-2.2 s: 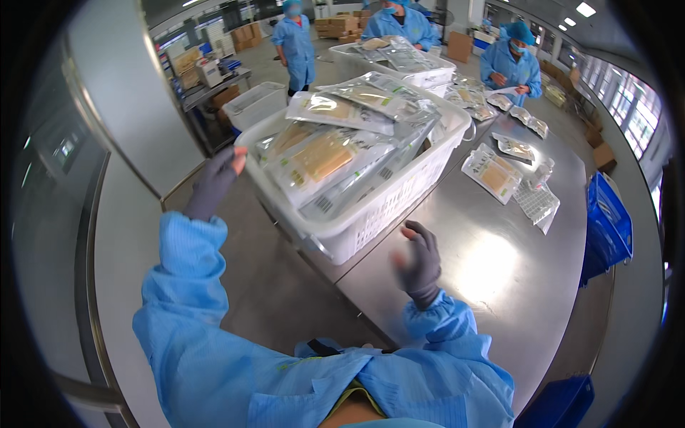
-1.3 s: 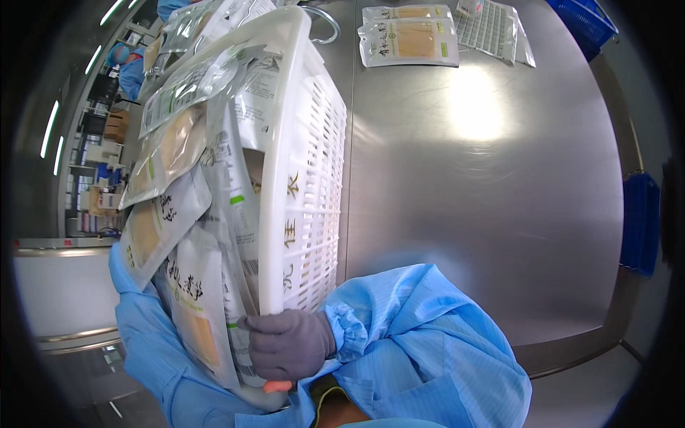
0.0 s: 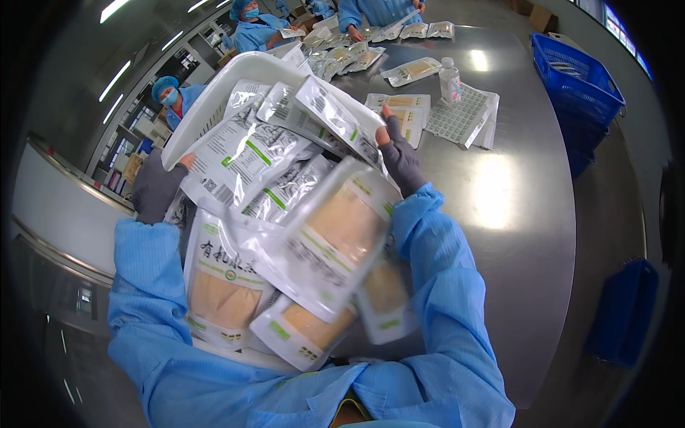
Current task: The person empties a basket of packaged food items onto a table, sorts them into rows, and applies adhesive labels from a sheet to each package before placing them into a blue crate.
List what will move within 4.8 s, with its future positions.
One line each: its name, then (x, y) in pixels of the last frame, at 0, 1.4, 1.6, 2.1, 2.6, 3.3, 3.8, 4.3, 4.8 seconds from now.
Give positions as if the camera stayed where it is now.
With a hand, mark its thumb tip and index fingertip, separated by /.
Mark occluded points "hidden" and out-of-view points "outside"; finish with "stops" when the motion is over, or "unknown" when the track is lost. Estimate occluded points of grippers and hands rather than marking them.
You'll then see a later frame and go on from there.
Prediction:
white plastic basket: (273, 193) (296, 238) stops
heap of food pouches: (289, 219) (352, 261) (355, 272) (366, 271) (365, 255) (385, 253) stops
bamboo shoot pouch: hidden hidden hidden hidden (422, 256) (563, 261) (561, 200) (549, 180) (538, 128)
left hand: (190, 158)/(167, 155) (373, 368)/(373, 342) (384, 369)/(387, 344) (383, 361)/(380, 338) (442, 288)/(428, 269) (608, 279)/(598, 267) (541, 299)/(518, 298) (345, 366)/(324, 349) (326, 399)/(307, 398)
right hand: (376, 132)/(385, 110) (529, 249)/(529, 236) (498, 336)/(504, 325) (472, 393)/(467, 382) (575, 390)/(571, 386) (595, 245)/(565, 276) (585, 194)/(564, 188) (564, 178)/(552, 162) (556, 130)/(549, 112)

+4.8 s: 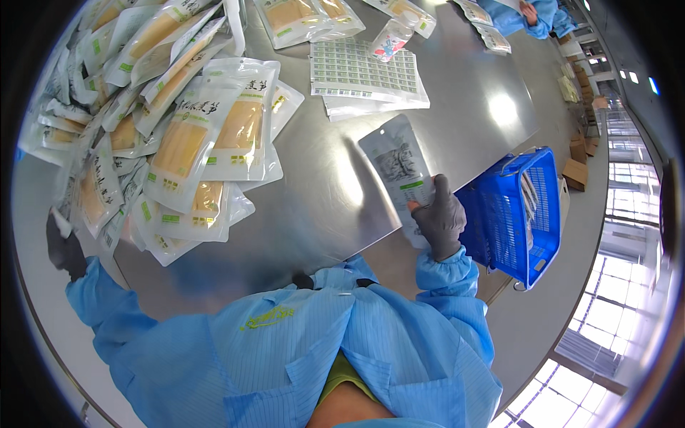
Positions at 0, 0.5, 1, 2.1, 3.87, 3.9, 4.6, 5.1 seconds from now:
bamboo shoot pouch: (399, 177) (367, 184) hidden (374, 187) stops
bamboo shoot pouch: (66, 203) (240, 200) (375, 199) (415, 169) stops
bamboo shoot pouch: (243, 120) (243, 120) (243, 120) (252, 135) (432, 148) (433, 148) (450, 154) (450, 154)
bamboo shoot pouch: (187, 142) (187, 142) (187, 142) (187, 142) (183, 134) (185, 132) (311, 154) (420, 164)
left hand: (60, 218)/(51, 210) (156, 221)/(156, 208) (318, 170)/(343, 164) (269, 165)/(280, 176) (188, 169)/(175, 150) (187, 169)/(176, 151) (278, 202)/(279, 181) (285, 180)/(288, 172)
right hand: (413, 203)/(431, 185) (354, 223)/(347, 199) (404, 230)/(376, 210) (371, 200)/(364, 179) (455, 159)/(454, 150) (456, 160)/(455, 149) (377, 202)/(338, 164) (445, 199)/(429, 183)

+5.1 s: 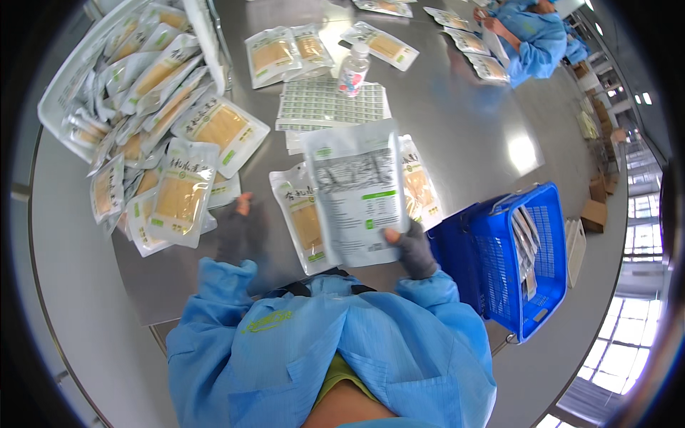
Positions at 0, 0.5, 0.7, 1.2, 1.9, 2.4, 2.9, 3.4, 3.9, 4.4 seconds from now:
bamboo shoot pouch: (356, 193) (434, 174) (432, 171) (399, 181) stops
bamboo shoot pouch: (223, 131) (223, 131) (224, 129) (262, 137) (287, 217) (376, 197) (444, 174) (418, 181) stops
small clear plastic bottle: (353, 71) (353, 71) (353, 71) (353, 71) (353, 71) (353, 71) (353, 71) (353, 71) (353, 71) (367, 63)
left hand: (242, 202)/(251, 197) (214, 163)/(222, 166) (221, 156)/(231, 162) (257, 183)/(266, 164) (278, 199)/(315, 184) (356, 185)/(381, 173) (417, 217)/(424, 189) (371, 205)/(375, 180) (314, 152)/(300, 121) (344, 151)/(327, 132)
right hand: (387, 232)/(381, 215) (422, 208)/(435, 192) (421, 205)/(436, 191) (379, 208)/(372, 182) (323, 269)/(308, 260) (404, 240)/(406, 225) (458, 206)/(455, 207) (444, 210)/(431, 216) (377, 115)/(389, 87) (356, 77)/(367, 62)

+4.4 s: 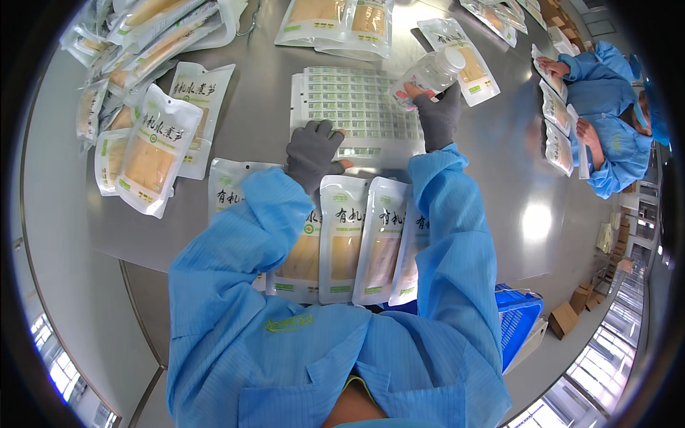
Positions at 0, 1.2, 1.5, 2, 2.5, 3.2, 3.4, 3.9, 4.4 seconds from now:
bamboo shoot pouch: (381, 241) (381, 241) (381, 241) (381, 241) (381, 241) (377, 243) (379, 241) (407, 246) (407, 246)
bamboo shoot pouch: (412, 251) (412, 251) (412, 251) (412, 251) (412, 251) (420, 242) (440, 246) (478, 231) (478, 231)
small green label: hidden (441, 164) (441, 205) (420, 208) hidden hidden hidden hidden hidden
left hand: (347, 167)/(339, 134) (350, 160)/(351, 134) (403, 246)/(423, 221) (399, 250)/(419, 220) (400, 246)/(413, 212) (376, 279)/(391, 239) (374, 295)/(391, 253) (394, 243)/(409, 212) (385, 245)/(409, 218)
right hand: (405, 87)/(431, 74) (445, 172)/(445, 167) (451, 203)/(444, 202) (425, 203)/(423, 205) (426, 203)/(425, 204) (416, 216)/(436, 198) (415, 236)/(446, 209) (385, 155)/(380, 140) (435, 184)/(429, 188)

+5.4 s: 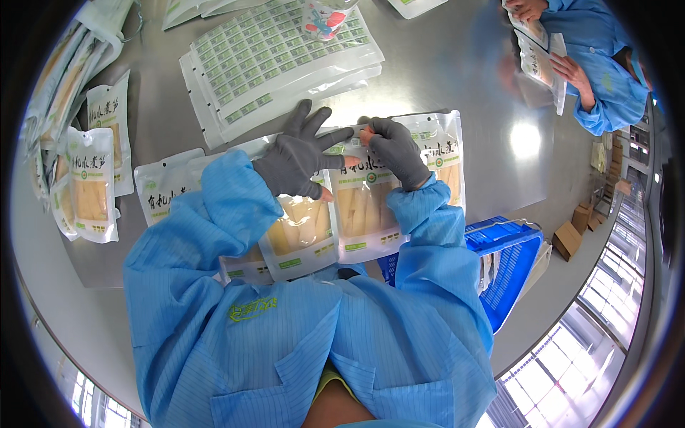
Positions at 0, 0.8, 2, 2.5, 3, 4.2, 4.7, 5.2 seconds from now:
bamboo shoot pouch: (296, 212) (296, 212) (316, 199) (334, 202) stops
bamboo shoot pouch: (364, 196) (364, 196) (385, 188) (404, 171) stops
small green label: hidden hidden hidden hidden (316, 117) (332, 134) (329, 136) (328, 139)
left hand: (324, 200)/(348, 162) (322, 200)/(340, 167) (327, 245)/(344, 206) (320, 204)/(337, 170) (313, 202)/(324, 166) (298, 208)/(327, 172) (300, 209)/(327, 173) (303, 208)/(322, 167)
right hand: (363, 133)/(362, 135) (354, 144)/(361, 129) (369, 164)/(387, 142) (307, 111)/(298, 94) (326, 125)/(328, 117) (335, 142)/(336, 145) (330, 145)/(333, 145) (327, 145)/(331, 145)

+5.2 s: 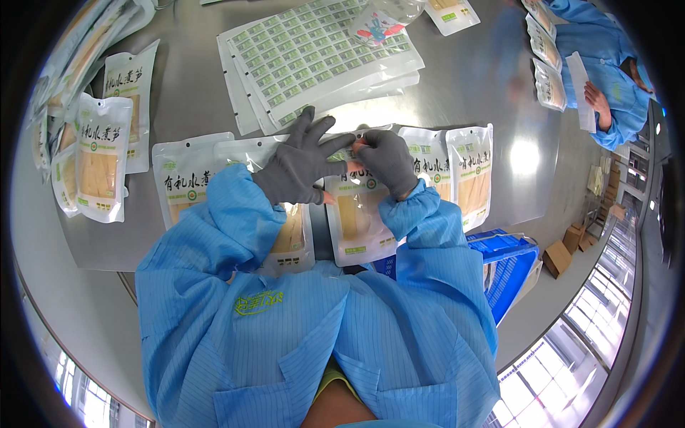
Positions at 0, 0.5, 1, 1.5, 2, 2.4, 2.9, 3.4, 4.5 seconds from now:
bamboo shoot pouch: (273, 209) (273, 209) (269, 209) (307, 205) stops
small green label: hidden hidden hidden hidden hidden (307, 109) (316, 153) (312, 146) hidden
left hand: (326, 203)/(349, 166) (321, 194)/(336, 159) (284, 243)/(291, 201) (342, 244)/(351, 207) (330, 243)/(338, 207) (285, 131)/(275, 82) (270, 158)/(265, 137) (282, 203)/(301, 174) (285, 190)/(294, 162)
right hand: (356, 145)/(358, 145) (358, 146)/(366, 131) (347, 148)/(366, 132) (332, 120)/(322, 103) (329, 127)/(319, 106) (317, 117)/(314, 104) (321, 150)/(323, 153) (315, 153)/(316, 155) (314, 151)/(328, 136)

